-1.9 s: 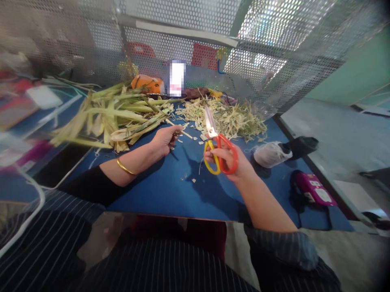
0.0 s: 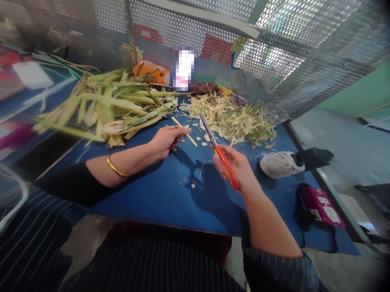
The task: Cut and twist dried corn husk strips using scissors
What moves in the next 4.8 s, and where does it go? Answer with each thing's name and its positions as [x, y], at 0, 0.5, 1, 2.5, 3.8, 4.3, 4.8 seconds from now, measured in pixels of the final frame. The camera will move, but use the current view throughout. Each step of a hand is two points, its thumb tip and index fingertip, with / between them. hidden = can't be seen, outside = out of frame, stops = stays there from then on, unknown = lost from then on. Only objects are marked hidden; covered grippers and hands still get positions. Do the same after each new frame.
red and yellow handled scissors: [219, 152] [223, 156] [221, 159] [219, 156] [220, 159] [220, 158] [209, 164]
small tied corn husk strip: [185, 131] [190, 137] [189, 139] [184, 120] [187, 124] [186, 121] [191, 133]
left hand: [192, 131]/[185, 133] [194, 136]/[193, 140] [192, 139]/[192, 143] [185, 124]/[184, 120] [188, 128]/[187, 124] [186, 126]/[185, 121] [194, 134]/[190, 132]
right hand: [209, 158]/[209, 149] [214, 162]/[213, 150] [212, 165]/[210, 153] [209, 162]/[212, 150] [211, 162]/[210, 152] [213, 159]/[211, 153] [213, 157]/[213, 151]

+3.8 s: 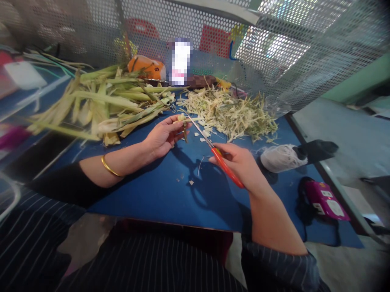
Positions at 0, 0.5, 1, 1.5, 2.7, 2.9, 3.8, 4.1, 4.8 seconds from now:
red and yellow handled scissors: [217, 154] [217, 153] [207, 160] [208, 163] stops
small tied corn husk strip: [183, 120] [182, 117] [187, 129] [195, 136] [199, 140] [198, 141] [196, 143] [199, 140] [201, 139]
left hand: [184, 124]/[183, 120] [182, 122]/[180, 117] [191, 130]/[187, 128] [197, 133]/[196, 139] [200, 147]/[197, 147] [197, 145]/[196, 147] [197, 146]/[194, 148] [201, 145]/[196, 147] [201, 142]/[198, 149]
right hand: [208, 158]/[208, 148] [211, 155]/[209, 149] [210, 153]/[211, 147] [199, 133]/[197, 134] [202, 136]/[201, 139] [200, 137]/[200, 140] [199, 138]/[199, 143] [203, 135]/[203, 140] [206, 132]/[201, 136]

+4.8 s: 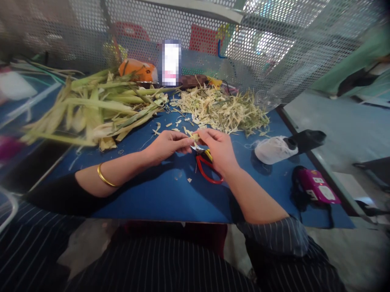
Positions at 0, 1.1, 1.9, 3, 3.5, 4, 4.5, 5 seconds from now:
wide pale corn husk leaf: hidden hidden [122, 124] [122, 124] [129, 121] [184, 143] [178, 138] [174, 135]
left hand: [196, 140]/[193, 148] [183, 129]/[182, 131] [93, 81]/[99, 85] [110, 105]/[113, 108] [127, 125]/[126, 128] [189, 138]/[186, 137] [180, 133]/[174, 134] [183, 137]/[179, 133]
right hand: [199, 131]/[195, 135] [236, 107]/[229, 115] [211, 135]/[207, 128] [202, 139]/[201, 136] [201, 141]/[199, 138] [187, 147]/[186, 146] [188, 150]/[188, 149] [191, 146]/[195, 144]

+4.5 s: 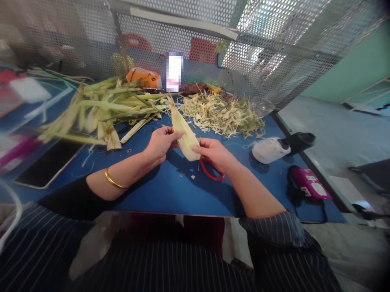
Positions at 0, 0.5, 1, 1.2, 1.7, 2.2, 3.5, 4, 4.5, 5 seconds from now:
red and yellow handled scissors: [206, 165] [206, 165] [206, 165] [206, 165] [206, 156] [213, 142] [210, 149] stops
wide pale corn husk leaf: [184, 136] [180, 134] [190, 140] [183, 150] [174, 137] [160, 129] [165, 135] [165, 136] [171, 141] [170, 141]
left hand: [185, 133]/[179, 134] [187, 137]/[184, 133] [195, 140]/[188, 139] [191, 150]/[186, 152] [186, 136]/[182, 136] [174, 120]/[173, 120] [183, 128]/[179, 129] [182, 130]/[179, 128] [186, 137]/[184, 137] [187, 137]/[183, 137]
right hand: [192, 147]/[192, 147] [195, 144]/[198, 143] [199, 140]/[204, 139] [190, 146]/[193, 145] [213, 165]/[207, 150] [209, 149]/[207, 140] [200, 157]/[198, 149] [202, 159]/[197, 149] [201, 153]/[200, 156] [199, 154]/[196, 151]

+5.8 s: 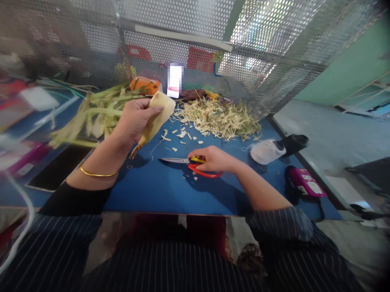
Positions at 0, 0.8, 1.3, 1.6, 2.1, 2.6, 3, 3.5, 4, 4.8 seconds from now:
red and yellow handled scissors: [192, 163] [198, 137] [171, 151] [209, 149] [220, 143] [210, 139] [220, 155] [229, 166] [258, 185] [255, 180]
wide pale corn husk leaf: [155, 118] [147, 113] [137, 108] [140, 109] [149, 117] [153, 120] [154, 122] [155, 122] stops
left hand: [165, 109]/[163, 110] [153, 102]/[153, 103] [144, 93]/[146, 95] [146, 95]/[147, 97] [157, 107]/[157, 104] [162, 111]/[162, 108] [162, 112]/[163, 110] [165, 112]/[166, 109] stops
right hand: [195, 167]/[188, 159] [196, 136]/[197, 135] [175, 150]/[175, 147] [209, 152]/[205, 145] [222, 146]/[218, 143] [209, 142]/[208, 139] [220, 159]/[216, 154] [232, 169]/[223, 164] [260, 189]/[248, 177] [257, 184]/[246, 172]

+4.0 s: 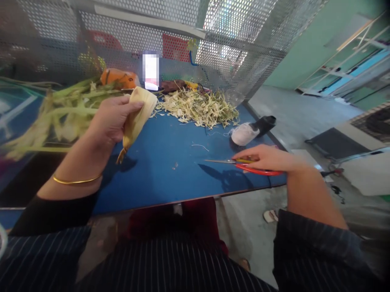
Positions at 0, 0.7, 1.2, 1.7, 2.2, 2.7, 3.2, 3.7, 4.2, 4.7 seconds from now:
red and yellow handled scissors: [239, 164] [236, 160] [235, 158] [219, 134] [215, 129] [212, 113] [219, 103] [196, 148] stops
wide pale corn husk leaf: [137, 118] [138, 118] [141, 120] [140, 121] [144, 124] [144, 125] [144, 125] [155, 129] [172, 134] [168, 122]
left hand: [145, 106]/[145, 103] [147, 107]/[148, 104] [149, 109]/[151, 106] [148, 110]/[149, 108] [152, 113]/[152, 112] [155, 114]/[155, 114] [155, 114]/[154, 114] [166, 123]/[164, 123] [167, 131]/[166, 131] [180, 134]/[179, 136]
right hand: [241, 167]/[231, 159] [238, 163]/[229, 155] [236, 162]/[228, 153] [219, 138]/[218, 131] [213, 129]/[213, 124] [208, 110]/[206, 114] [220, 90]/[208, 104] [194, 150]/[195, 140] [182, 129]/[185, 133] [184, 127]/[185, 128]

